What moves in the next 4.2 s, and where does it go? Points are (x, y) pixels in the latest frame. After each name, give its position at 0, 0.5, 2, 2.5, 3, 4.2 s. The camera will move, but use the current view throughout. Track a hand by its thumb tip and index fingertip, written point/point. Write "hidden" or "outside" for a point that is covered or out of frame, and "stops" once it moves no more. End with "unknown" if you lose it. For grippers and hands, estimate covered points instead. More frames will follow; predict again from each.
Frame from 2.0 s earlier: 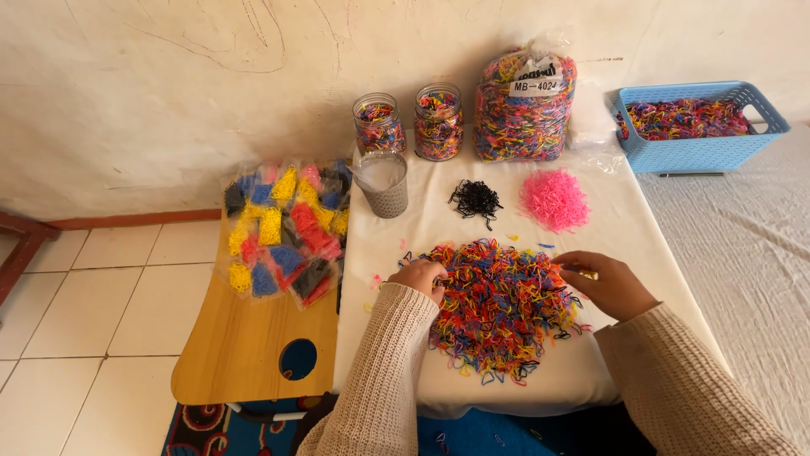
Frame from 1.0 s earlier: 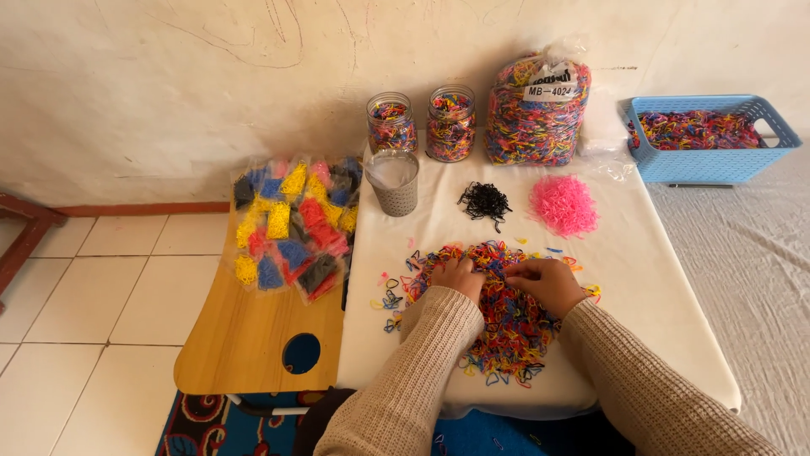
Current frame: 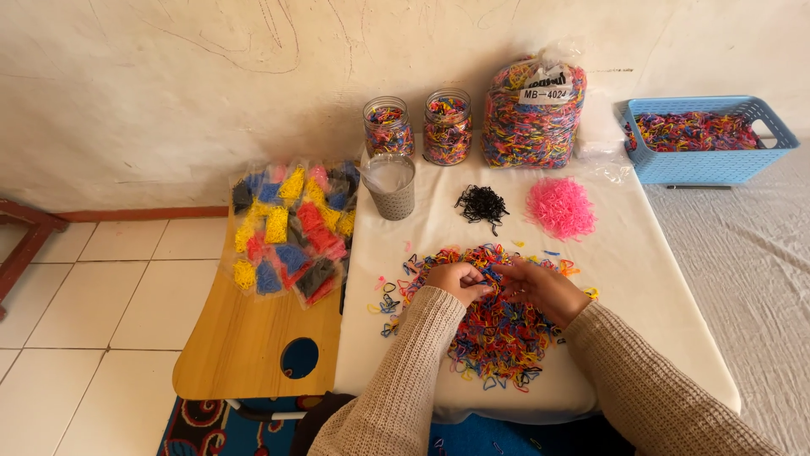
left hand: (488, 291)/(482, 286) (472, 284)/(474, 276) (485, 274)/(483, 268) (479, 272)/(480, 266) (488, 279)/(486, 271) (476, 285)/(483, 277)
right hand: (514, 260)/(496, 269) (496, 311)/(481, 301) (509, 279)/(502, 271) (508, 292)/(499, 290) (505, 278)/(501, 275) (548, 244)/(546, 248)

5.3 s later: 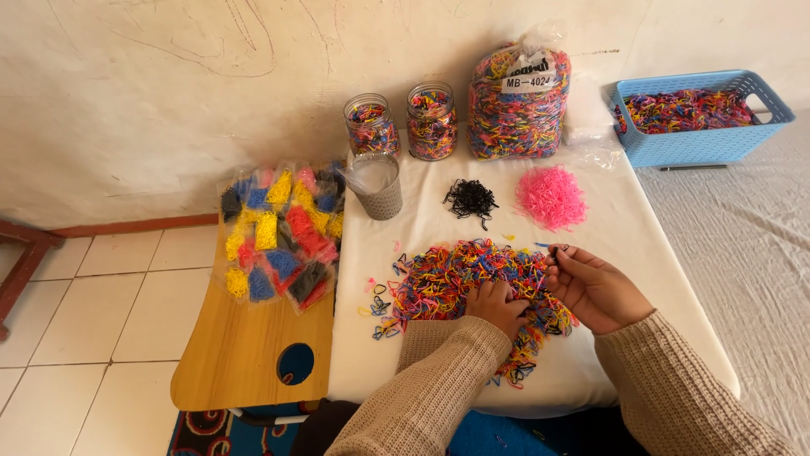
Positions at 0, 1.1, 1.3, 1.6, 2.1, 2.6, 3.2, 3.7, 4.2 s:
pile of multicolored rubber bands: (478, 298) (490, 312) (490, 312) (490, 312) (490, 312) (490, 312) (490, 312) (490, 312) (483, 306)
small bunch of black rubber bands: (556, 252) (519, 288) (507, 283) (506, 284) (503, 284) (508, 282) (502, 280) (508, 297) (516, 223)
left hand: (528, 319)/(524, 306) (500, 273)/(498, 269) (502, 276)/(500, 270) (495, 275)/(494, 268) (500, 272)/(496, 265) (497, 279)/(501, 265) (497, 286)/(492, 273) (496, 287)/(492, 297) (452, 294)/(445, 298)
right hand: (561, 253)/(548, 251) (525, 273)/(511, 277) (508, 287)/(498, 287) (508, 287)/(502, 287) (512, 279)/(501, 277) (514, 274)/(503, 278) (510, 283)/(499, 276) (505, 287)/(494, 274) (511, 210)/(506, 210)

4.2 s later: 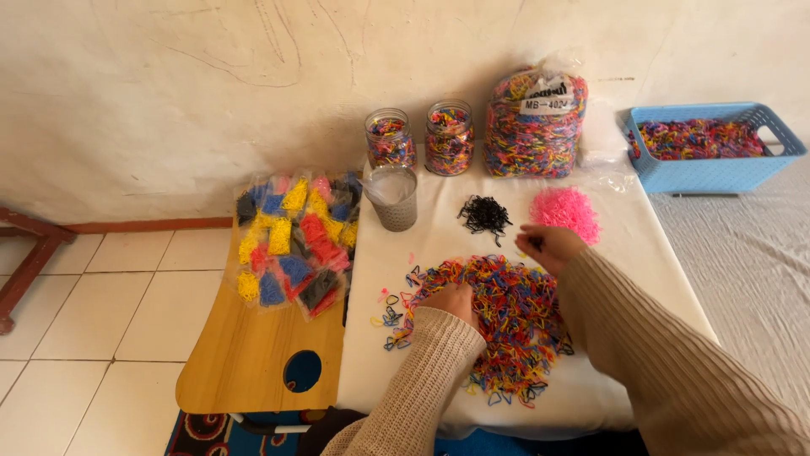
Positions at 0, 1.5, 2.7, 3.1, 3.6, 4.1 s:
left hand: (470, 309)/(464, 312) (483, 314)/(475, 323) (489, 343)/(475, 301) (471, 312)/(474, 300) (461, 346)/(469, 294) (488, 366)/(483, 318)
right hand: (528, 228)/(523, 228) (586, 291)/(583, 277) (505, 336)/(522, 297) (507, 316)/(507, 298) (504, 339)/(502, 287) (493, 368)/(499, 323)

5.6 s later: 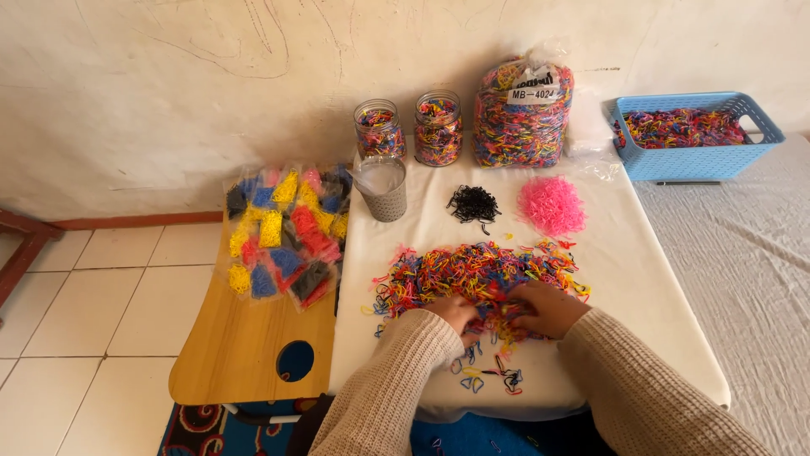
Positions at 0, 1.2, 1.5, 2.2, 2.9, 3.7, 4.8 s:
left hand: (475, 338)/(472, 320) (488, 286)/(485, 269) (491, 281)/(492, 277) (468, 283)/(471, 276) (485, 280)/(481, 274) (491, 279)/(490, 278) (486, 304)/(482, 296)
right hand: (510, 320)/(506, 297) (517, 267)/(514, 265) (494, 290)/(491, 284) (519, 270)/(515, 264) (501, 277)/(494, 271) (501, 282)/(492, 274) (493, 292)/(498, 283)

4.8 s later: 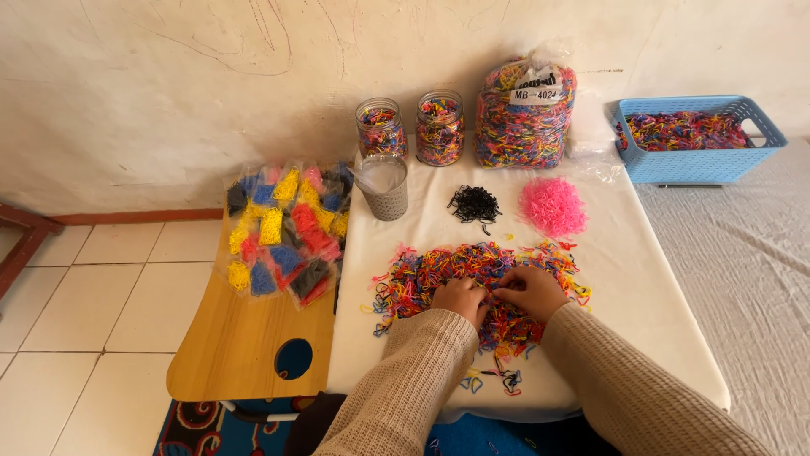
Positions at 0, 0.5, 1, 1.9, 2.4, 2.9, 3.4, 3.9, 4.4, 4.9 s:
left hand: (487, 306)/(483, 298) (493, 294)/(494, 280) (476, 306)/(479, 286) (478, 294)/(485, 274) (475, 319)/(477, 306) (467, 316)/(473, 298) (472, 322)/(470, 306) (430, 299)/(435, 290) (439, 322)/(445, 278) (441, 285)/(445, 268)
right hand: (494, 294)/(499, 284) (500, 284)/(498, 283) (484, 301)/(478, 302) (490, 290)/(477, 276) (490, 189)/(487, 177) (491, 261)/(487, 250) (487, 329)/(484, 307) (513, 304)/(504, 283) (497, 322)/(509, 280) (507, 283)/(501, 255)

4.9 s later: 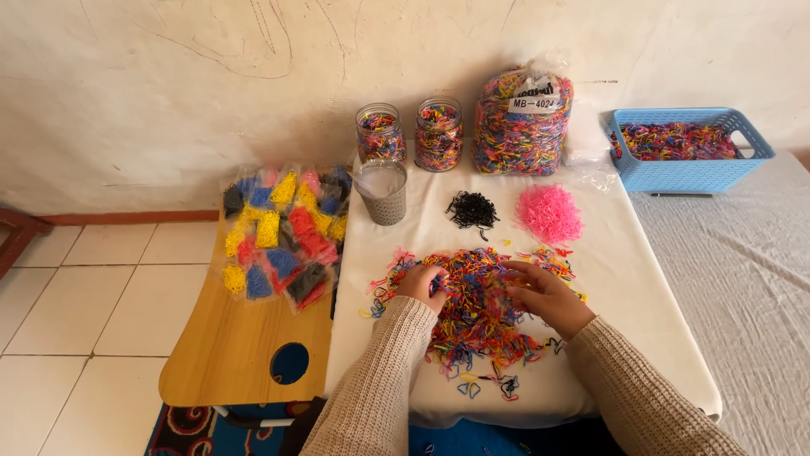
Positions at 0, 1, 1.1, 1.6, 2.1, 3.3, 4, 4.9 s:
left hand: (441, 291)/(445, 274) (429, 316)/(412, 287) (422, 312)/(411, 286) (454, 307)/(449, 304) (436, 296)/(435, 292) (449, 285)/(442, 288) (476, 287)/(475, 283) (439, 289)/(443, 279)
right hand: (508, 290)/(502, 262) (561, 287)/(555, 276) (573, 277)/(568, 271) (526, 283)/(517, 278) (483, 292)/(471, 282) (481, 294)/(477, 293) (488, 288)/(484, 285) (510, 268)/(503, 262)

